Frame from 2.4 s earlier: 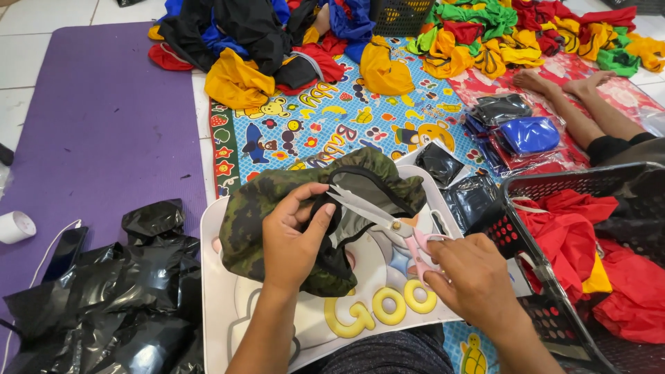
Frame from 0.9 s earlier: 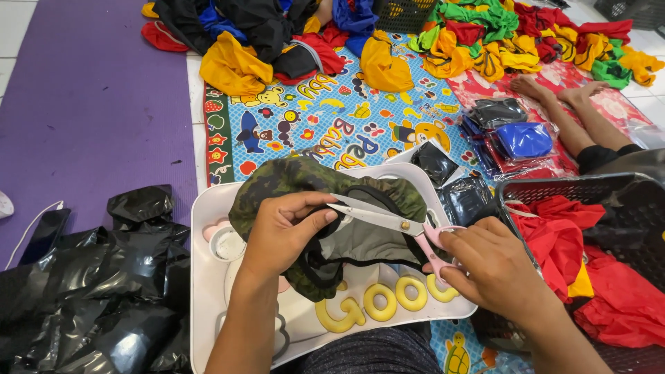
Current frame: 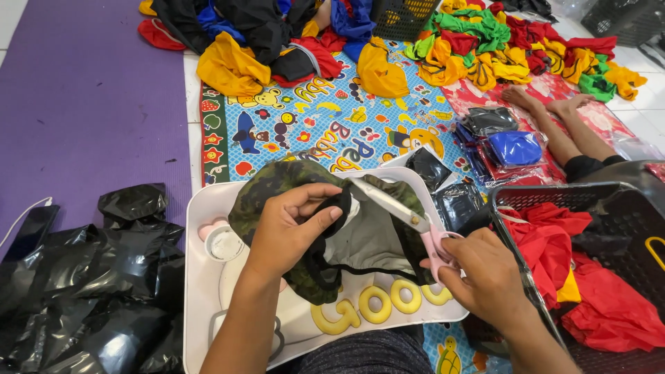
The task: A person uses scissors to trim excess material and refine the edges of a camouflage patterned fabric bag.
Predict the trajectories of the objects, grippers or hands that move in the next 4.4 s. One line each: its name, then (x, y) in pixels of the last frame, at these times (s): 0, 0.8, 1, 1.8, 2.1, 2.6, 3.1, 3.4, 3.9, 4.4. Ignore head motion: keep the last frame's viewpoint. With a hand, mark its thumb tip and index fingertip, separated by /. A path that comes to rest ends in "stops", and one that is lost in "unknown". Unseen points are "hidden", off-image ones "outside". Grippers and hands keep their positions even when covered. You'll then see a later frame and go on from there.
camouflage fabric bag: (327, 223) (324, 221) (322, 218) (318, 216) (318, 217) (311, 213) (314, 216) stops
pink-handled scissors: (418, 221) (397, 238) (391, 244) (384, 245) (381, 243) (374, 246) (379, 243) (383, 241) (390, 230) (430, 214)
left hand: (337, 216)/(340, 193) (335, 204)/(328, 176) (329, 198)/(317, 171) (335, 200)/(320, 172) (337, 203)/(323, 177) (329, 199)/(312, 176) (336, 199)/(317, 178) (336, 200)/(318, 177) (337, 203)/(322, 176) (335, 202)/(323, 173)
right hand: (440, 264)/(441, 247) (401, 279)/(413, 261) (399, 291)/(408, 265) (394, 296)/(402, 269) (390, 294)/(398, 268) (375, 298)/(389, 275) (373, 296)/(391, 272) (385, 290)/(397, 267) (402, 272)/(407, 252) (402, 259)/(421, 241)

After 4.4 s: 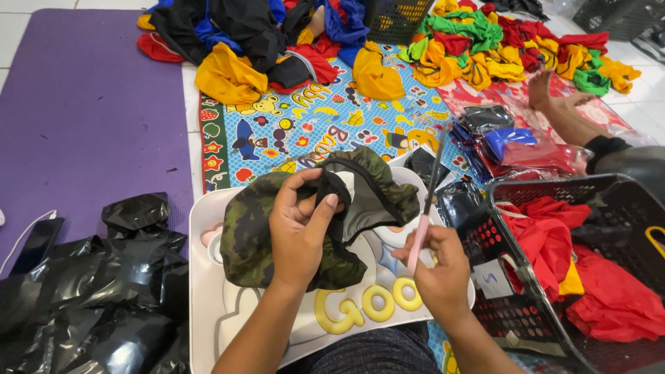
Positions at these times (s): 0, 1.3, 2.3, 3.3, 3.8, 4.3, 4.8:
camouflage fabric bag: (317, 218) (349, 213) (334, 228) (326, 231) (328, 232) (323, 233) (315, 245)
pink-handled scissors: (426, 211) (376, 172) (407, 225) (404, 236) (402, 243) (408, 240) (411, 238)
left hand: (332, 202)/(319, 174) (357, 215)/(317, 140) (338, 198)/(337, 193) (338, 202)/(336, 191) (341, 213)/(339, 193) (341, 216)/(341, 196) (334, 223)/(336, 206)
right hand: (400, 256)/(418, 237) (361, 223)/(373, 207) (420, 262)/(421, 242) (419, 270)/(427, 254) (419, 282)/(425, 262) (432, 277)/(434, 256) (432, 269)/(438, 260)

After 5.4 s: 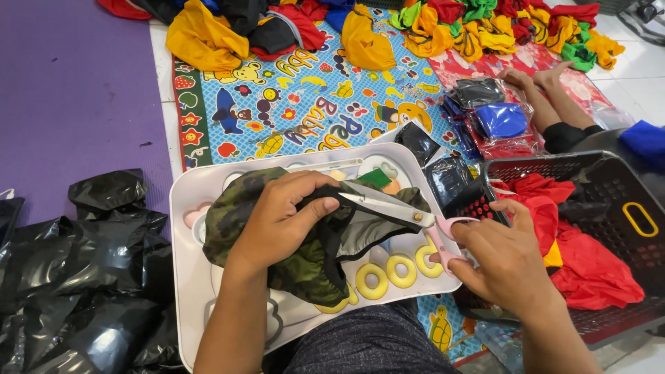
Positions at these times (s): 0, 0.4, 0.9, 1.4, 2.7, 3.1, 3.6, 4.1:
camouflage fabric bag: (312, 234) (309, 234) (308, 238) (309, 239) (344, 217) stops
pink-handled scissors: (421, 217) (417, 218) (415, 227) (418, 219) (412, 220) (407, 219) (404, 218) (406, 227)
left hand: (334, 207)/(335, 192) (334, 207)/(335, 192) (332, 212)/(335, 198) (334, 211)/(334, 199) (338, 197)/(340, 182) (338, 203)/(340, 184) (333, 202)/(335, 184) (337, 204)/(347, 187)
right hand: (449, 256)/(454, 234) (446, 255)/(448, 241) (447, 269)/(446, 244) (446, 257)/(447, 242) (441, 252)/(447, 235) (433, 246)/(442, 227) (434, 246)/(440, 231) (434, 259)/(442, 242)

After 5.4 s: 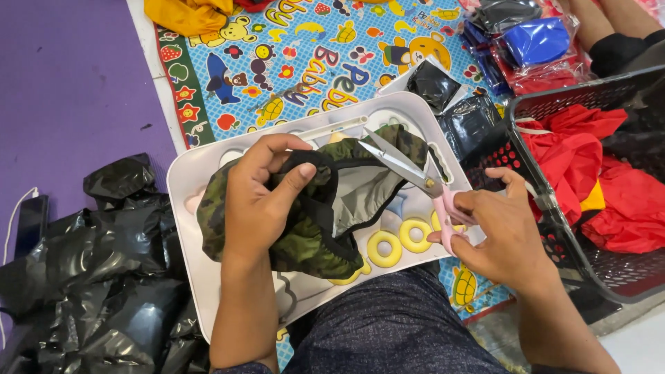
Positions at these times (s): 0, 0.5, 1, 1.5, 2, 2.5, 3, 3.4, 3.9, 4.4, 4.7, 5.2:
camouflage fabric bag: (312, 204) (312, 207) (309, 211) (306, 214) (301, 218) (299, 220) (281, 190) (305, 195) (321, 198) (332, 215) (324, 224) (370, 259)
pink-handled scissors: (431, 185) (409, 190) (437, 182) (411, 191) (440, 188) (409, 195) (464, 121) (420, 189) (419, 192) (517, 199) stops
left hand: (308, 174)/(306, 149) (313, 178)/(312, 156) (311, 178)/(307, 155) (308, 178)/(310, 157) (312, 183)/(308, 156) (316, 190)/(305, 165) (257, 159)/(247, 151) (253, 165)/(276, 169) (309, 169)/(308, 165) (358, 174)/(355, 169) (346, 169)/(336, 172) (375, 198)/(359, 185)
right hand: (445, 233)/(455, 209) (448, 233)/(448, 205) (452, 226)/(462, 211) (450, 229)/(450, 206) (469, 241)/(467, 217) (447, 232)/(450, 210) (479, 179)/(487, 166) (429, 222)/(435, 214) (429, 227)/(436, 214) (357, 193)/(370, 189) (331, 229)/(348, 198) (387, 174)/(386, 155)

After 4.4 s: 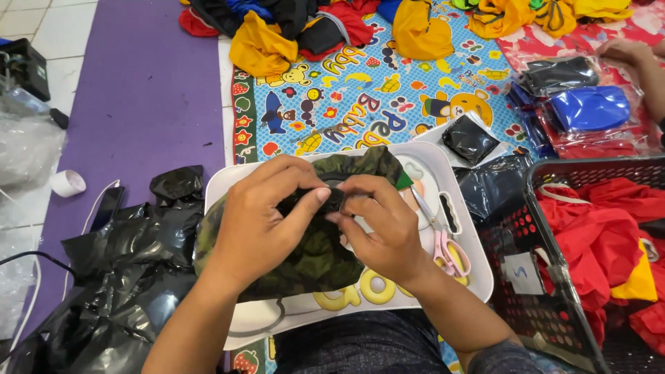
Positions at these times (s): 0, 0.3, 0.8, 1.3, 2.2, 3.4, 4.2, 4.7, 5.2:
camouflage fabric bag: (301, 229) (295, 236) (332, 276) (327, 270) (331, 278) (334, 272) (333, 272) (337, 268) (339, 275)
left hand: (321, 196)/(319, 191) (315, 191)/(307, 192) (338, 220)/(325, 206) (327, 210)/(329, 199) (335, 220)/(339, 206) (335, 206)/(341, 198) (331, 208)/(337, 200) (320, 193)/(331, 191) (329, 207)/(352, 208)
right hand: (338, 215)/(345, 213) (310, 243)/(327, 218) (368, 202)/(371, 185) (354, 202)/(348, 200) (350, 208)/(347, 203) (361, 193)/(359, 188) (355, 190)/(355, 193) (362, 204)/(359, 197) (371, 211)/(366, 206)

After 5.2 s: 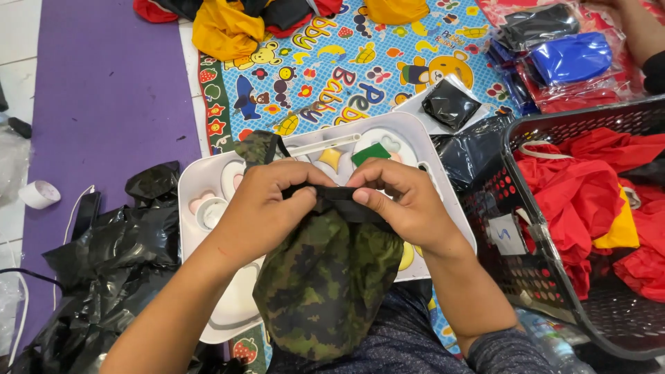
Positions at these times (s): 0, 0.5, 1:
left hand: (309, 194)/(333, 192) (330, 195)/(340, 199) (303, 191)/(313, 157)
right hand: (354, 193)/(349, 188) (356, 201)/(351, 192) (368, 202)/(371, 182)

